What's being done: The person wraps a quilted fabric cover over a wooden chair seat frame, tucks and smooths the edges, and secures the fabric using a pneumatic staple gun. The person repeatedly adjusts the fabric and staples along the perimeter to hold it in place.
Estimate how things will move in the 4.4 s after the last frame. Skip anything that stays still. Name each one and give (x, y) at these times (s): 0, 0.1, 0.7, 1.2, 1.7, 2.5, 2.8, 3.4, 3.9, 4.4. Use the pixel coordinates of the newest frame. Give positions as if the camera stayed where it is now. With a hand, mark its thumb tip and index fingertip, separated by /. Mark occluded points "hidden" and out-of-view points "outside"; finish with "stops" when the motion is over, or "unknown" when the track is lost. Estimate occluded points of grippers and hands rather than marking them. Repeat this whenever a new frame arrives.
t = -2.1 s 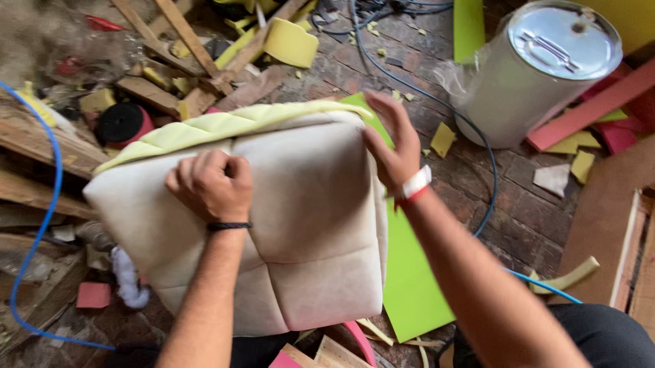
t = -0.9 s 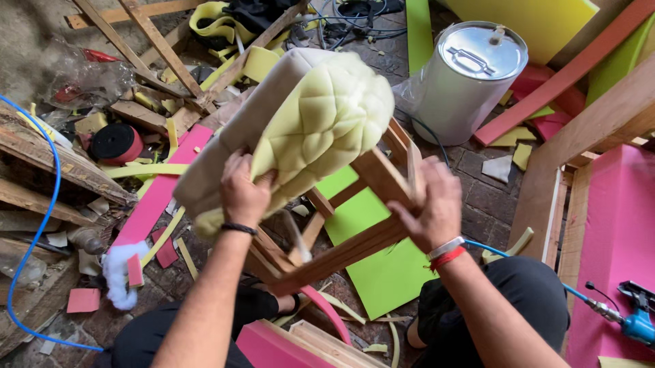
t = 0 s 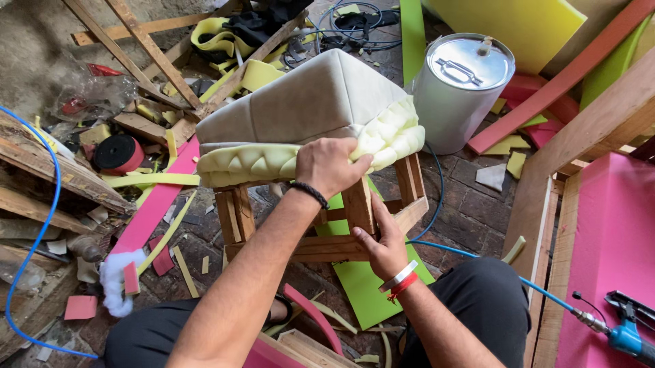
quilted cream fabric cover: (312, 118) (311, 120) (343, 105) (394, 96) (405, 107) (369, 152) (370, 163) (357, 166) (349, 162) (353, 159)
wooden seat frame: (327, 213) (327, 215) (363, 192) (398, 169) (426, 177) (413, 226) (413, 232) (411, 209) (409, 223) (413, 221)
left hand: (372, 158)/(352, 160) (370, 165)/(351, 168) (249, 213)/(243, 214) (333, 159)/(320, 148) (443, 205)/(411, 166) (290, 190)/(293, 193) (316, 234)/(317, 240) (323, 255)/(319, 251) (351, 251)/(333, 257) (359, 243)/(341, 251)
right hand: (355, 230)/(372, 192) (353, 232)/(370, 192) (439, 181)/(441, 154) (481, 184)/(476, 169) (455, 190)/(450, 192) (358, 249)/(368, 259) (366, 258)/(376, 268) (349, 246)/(360, 251) (425, 125)/(406, 111) (479, 132)/(469, 122)

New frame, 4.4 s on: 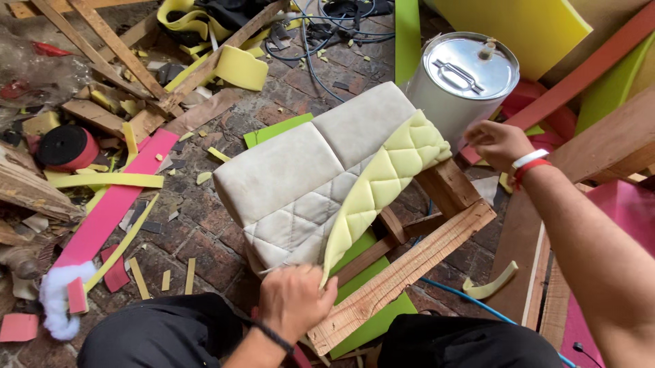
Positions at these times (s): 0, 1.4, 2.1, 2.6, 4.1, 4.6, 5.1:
quilted cream fabric cover: (333, 179) (293, 185) (232, 194) (286, 120) (332, 125) (281, 162) (258, 172)
wooden seat frame: (399, 256) (343, 272) (309, 279) (375, 243) (359, 227) (347, 243) (321, 246)
left hand: (335, 280)/(315, 287) (313, 254)/(306, 217) (280, 233)/(267, 216) (202, 254)/(213, 223) (306, 96)/(293, 116) (309, 225)/(280, 233) (228, 242)/(212, 229)
right hand: (476, 149)/(466, 136) (392, 147)/(407, 174) (347, 147)/(323, 157) (343, 114)/(333, 111) (359, 258)/(367, 205) (273, 250)/(287, 213) (207, 327)/(216, 271)

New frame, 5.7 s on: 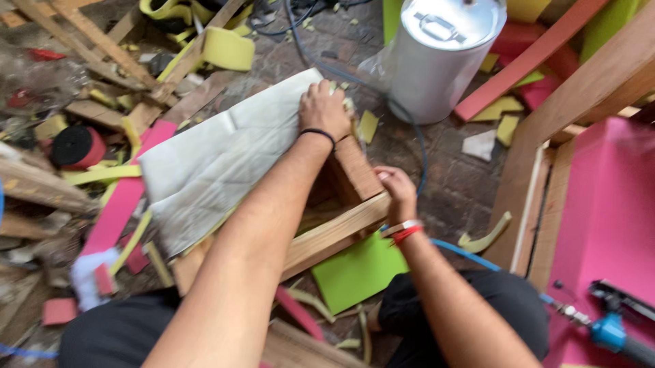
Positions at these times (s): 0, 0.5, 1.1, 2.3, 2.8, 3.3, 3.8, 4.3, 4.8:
quilted cream fabric cover: (230, 158) (239, 160) (254, 169) (267, 166) (275, 180) (281, 183) (278, 178) (281, 130) (321, 118)
wooden seat frame: (317, 225) (315, 227) (248, 267) (306, 250) (288, 272) (256, 282) (263, 283) (309, 231) (360, 218)
left hand: (351, 110)/(340, 98) (362, 113)/(357, 114) (396, 178)/(385, 182) (222, 236)/(228, 234) (232, 272)/(230, 259) (204, 258)/(209, 251) (238, 263)/(204, 244) (296, 210)/(289, 160) (343, 181)/(353, 174)
right hand: (385, 174)/(378, 169) (395, 175)/(399, 160) (386, 179)/(382, 155) (391, 224)/(390, 195) (405, 211)/(406, 203) (257, 286)/(234, 242) (248, 278)/(234, 256) (336, 201)/(313, 154) (396, 183)/(396, 133)

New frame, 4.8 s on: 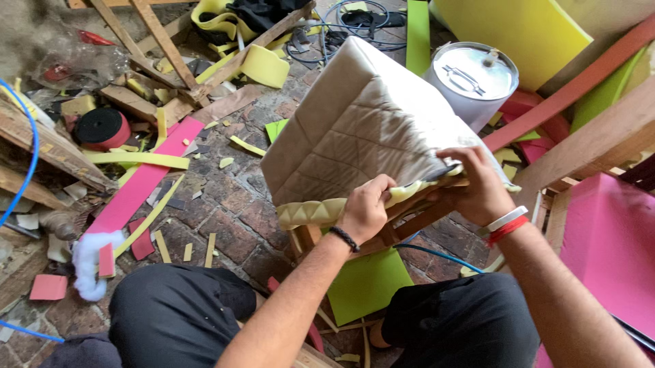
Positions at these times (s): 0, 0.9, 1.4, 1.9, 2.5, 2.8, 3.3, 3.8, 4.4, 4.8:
quilted cream fabric cover: (374, 133) (360, 145) (363, 154) (366, 156) (314, 178) (319, 184) (302, 195) (310, 195) (313, 199) (300, 179)
wooden seat frame: (394, 225) (310, 252) (312, 260) (309, 265) (336, 259) (369, 250) (407, 222) (384, 232) (356, 243) (338, 251)
left hand: (384, 189)/(392, 185) (383, 236)/(371, 225) (383, 229)/(382, 237) (374, 240)/(375, 230) (269, 268)/(280, 220) (337, 255)/(346, 221) (397, 205)/(392, 207) (412, 233)/(406, 228) (249, 189)/(217, 169) (203, 193)/(212, 192)
right hand: (431, 198)/(439, 154) (407, 226)/(405, 201) (428, 224)/(432, 221) (403, 229)/(417, 228) (437, 199)/(427, 178) (441, 209)/(438, 197) (417, 191)/(413, 192) (418, 229)/(429, 218) (403, 234)/(419, 198) (380, 192)/(405, 175)

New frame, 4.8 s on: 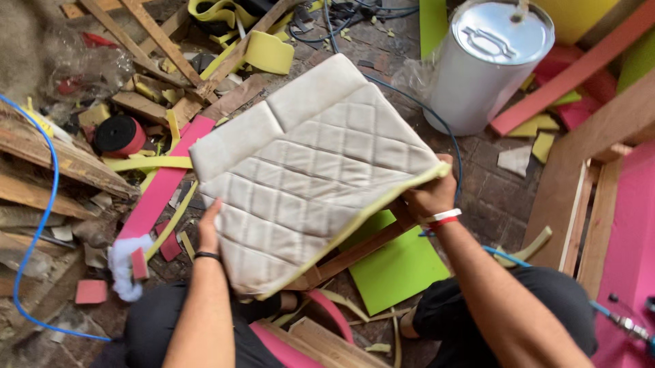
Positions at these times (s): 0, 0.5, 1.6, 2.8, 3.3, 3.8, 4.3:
quilted cream fabric cover: (312, 174) (314, 108) (300, 143) (279, 139) (261, 119) (248, 132) (265, 138)
wooden seat frame: (358, 245) (373, 210) (375, 228) (326, 244) (297, 235) (285, 243) (291, 241)
left hand: (217, 196)/(226, 193) (230, 181)/(234, 177) (421, 167)/(402, 116) (363, 135)/(364, 132) (242, 151)/(236, 142) (239, 167)/(238, 162) (268, 182)/(252, 172)
right hand: (398, 181)/(426, 160) (380, 113)/(428, 67) (215, 272)/(214, 255) (344, 155)/(366, 136) (271, 180)/(267, 127) (284, 185)/(295, 168) (356, 210)/(348, 171)

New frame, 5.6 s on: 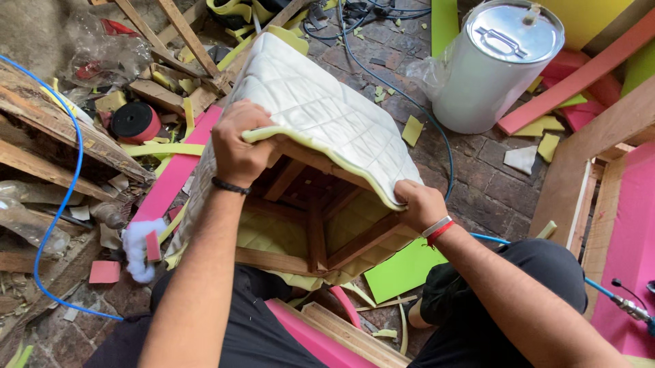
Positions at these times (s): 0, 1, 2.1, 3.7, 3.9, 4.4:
quilted cream fabric cover: (312, 123) (337, 127) (347, 94) (345, 128) (343, 107) (349, 99)
wooden seat frame: (312, 210) (357, 206) (379, 194) (394, 217) (370, 196) (323, 167)
blue air hose: (491, 239) (491, 239) (491, 239) (491, 239) (491, 239) (650, 220)
blue pneumatic staple gun: (648, 315) (648, 315) (648, 315) (648, 315) (648, 315) outside
left hand: (284, 130)/(271, 130) (265, 202)/(232, 173) (330, 112)/(315, 106) (414, 171)/(422, 156) (385, 131)/(397, 117) (338, 99)/(327, 80)
right hand: (398, 202)/(401, 195) (423, 138)/(442, 127) (450, 171)/(459, 153) outside (466, 259)/(489, 230) (613, 210)/(619, 191)

